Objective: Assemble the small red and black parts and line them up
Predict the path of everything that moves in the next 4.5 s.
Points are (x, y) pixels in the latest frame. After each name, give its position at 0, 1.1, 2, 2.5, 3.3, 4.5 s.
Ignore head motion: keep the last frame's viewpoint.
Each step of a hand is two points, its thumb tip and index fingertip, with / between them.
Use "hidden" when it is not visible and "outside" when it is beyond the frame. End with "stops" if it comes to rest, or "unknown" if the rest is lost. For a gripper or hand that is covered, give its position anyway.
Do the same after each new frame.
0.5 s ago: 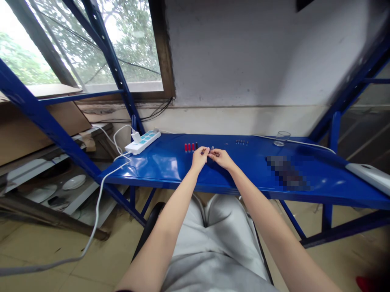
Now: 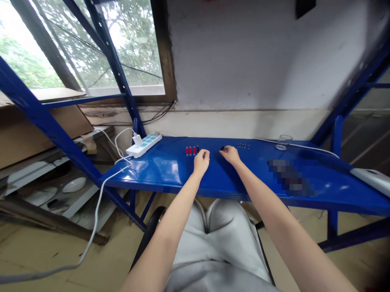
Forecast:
small black cap: (197, 149) (197, 149) (197, 149) (198, 150) (202, 144) (215, 153)
right hand: (221, 152)/(222, 153) (222, 155)/(225, 153) (198, 155)/(199, 151) (198, 154)/(198, 151) (202, 148)/(201, 144) (222, 148)/(218, 157)

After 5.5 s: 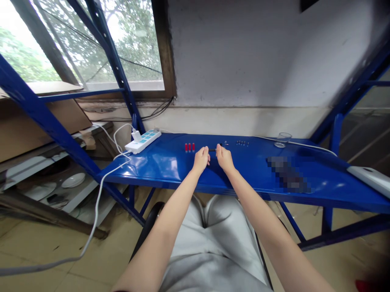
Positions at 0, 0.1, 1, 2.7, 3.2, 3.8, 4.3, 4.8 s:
right hand: (218, 145)/(217, 155) (218, 145)/(217, 155) (216, 146)/(214, 152) (214, 148)/(214, 155) (213, 149)/(212, 156) (216, 147)/(216, 155) (215, 147)/(215, 150) (208, 155)/(212, 157)

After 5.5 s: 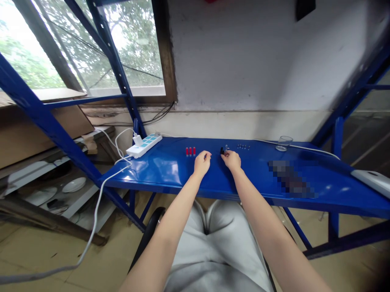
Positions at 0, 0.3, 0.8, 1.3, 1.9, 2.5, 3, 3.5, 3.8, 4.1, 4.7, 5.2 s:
small red cap: (194, 151) (194, 151) (194, 151) (194, 151) (194, 151) (194, 149) (200, 151) (211, 151) (211, 153) (210, 152) (205, 153) (210, 156)
small clear tube: hidden hidden hidden hidden hidden hidden hidden hidden hidden hidden (210, 154) (222, 156)
left hand: (209, 154)/(212, 156) (208, 154)/(212, 156) (208, 154)/(211, 156) (209, 155)/(211, 157) (187, 150)/(187, 144) (197, 154)/(193, 144) (200, 152)/(203, 151) (208, 151)/(209, 150) (209, 152)/(209, 151) (206, 151)/(207, 151) (207, 150)/(206, 152) (212, 157)/(210, 158)
right hand: (223, 155)/(223, 156) (222, 155)/(223, 156) (224, 155)/(225, 157) (226, 156)/(226, 158) (226, 157)/(228, 157) (222, 153)/(220, 150) (220, 153)/(218, 151) (217, 151)/(216, 157) (217, 152)/(216, 158) (215, 154)/(213, 151) (214, 157)/(212, 156) (226, 161)/(225, 161)

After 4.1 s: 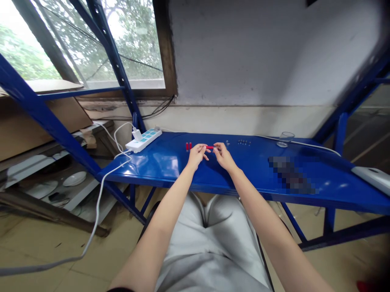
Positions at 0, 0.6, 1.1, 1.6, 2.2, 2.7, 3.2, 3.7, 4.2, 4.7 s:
small red cap: (210, 148) (205, 148) (210, 151) (220, 152) stops
small clear tube: hidden (210, 149) (222, 152) (227, 150) stops
left hand: (206, 146)/(207, 146) (207, 146)/(206, 147) (212, 152)/(210, 154) (222, 153)/(220, 154) (224, 154)/(221, 154) (225, 154)/(222, 154) (216, 150)/(213, 152) (201, 145)/(202, 151) (190, 142)/(192, 148) (188, 142)/(190, 147)
right hand: (215, 149)/(213, 147) (214, 153)/(212, 151) (226, 157)/(225, 156) (227, 154)/(228, 154) (227, 154)/(227, 156) (226, 154)/(227, 155) (227, 154)/(228, 155) (226, 149)/(229, 149) (200, 156)/(199, 154) (191, 153)/(192, 150)

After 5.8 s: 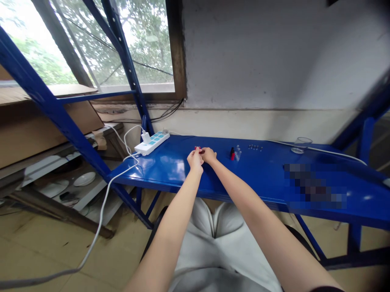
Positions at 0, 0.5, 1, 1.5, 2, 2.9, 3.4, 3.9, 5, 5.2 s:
small red cap: (200, 151) (212, 148) (224, 154) (223, 154) (222, 153) (222, 153) (217, 153) (214, 150) (233, 156) (234, 158)
small clear tube: hidden hidden hidden hidden hidden hidden (223, 155) (220, 156) (239, 157) (239, 157)
left hand: (198, 145)/(200, 151) (201, 144)/(203, 151) (212, 146)/(213, 153) (220, 151)/(217, 157) (218, 150)/(217, 154) (218, 150)/(217, 154) (214, 147)/(212, 152) (214, 149)/(213, 149) (237, 158)/(234, 157) (235, 161)/(232, 163)
right hand: (198, 154)/(199, 154) (211, 151)/(210, 151) (224, 156)/(220, 153) (227, 155)/(222, 151) (227, 152)/(225, 157) (227, 152)/(224, 155) (223, 157)/(222, 154) (222, 160)/(221, 159) (240, 163)/(240, 162) (239, 162)/(240, 162)

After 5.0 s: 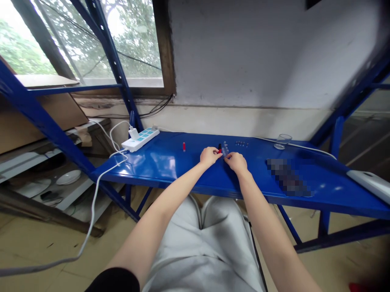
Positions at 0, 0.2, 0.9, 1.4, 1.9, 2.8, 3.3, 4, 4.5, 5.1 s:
small red cap: (184, 146) (184, 146) (184, 146) (184, 146) (187, 146) (193, 147) (192, 148) (194, 148) (183, 144) (218, 157)
small clear tube: hidden hidden hidden hidden hidden hidden (196, 149) (197, 150) (197, 147) (225, 158)
left hand: (223, 154)/(220, 154) (222, 157)/(218, 159) (222, 157)/(219, 158) (212, 153)/(210, 150) (189, 147)/(189, 141) (191, 143)/(193, 148) (189, 143)/(191, 147) (196, 149)/(197, 148) (188, 144)/(187, 146) (222, 161)/(219, 160)
right hand: (226, 159)/(227, 158) (225, 158)/(226, 158) (225, 159)/(226, 159) (224, 158)/(228, 156) (231, 151)/(234, 149) (197, 147)/(196, 153) (199, 150)/(197, 149) (199, 153)/(197, 151) (200, 151)/(199, 150) (227, 162)/(228, 163)

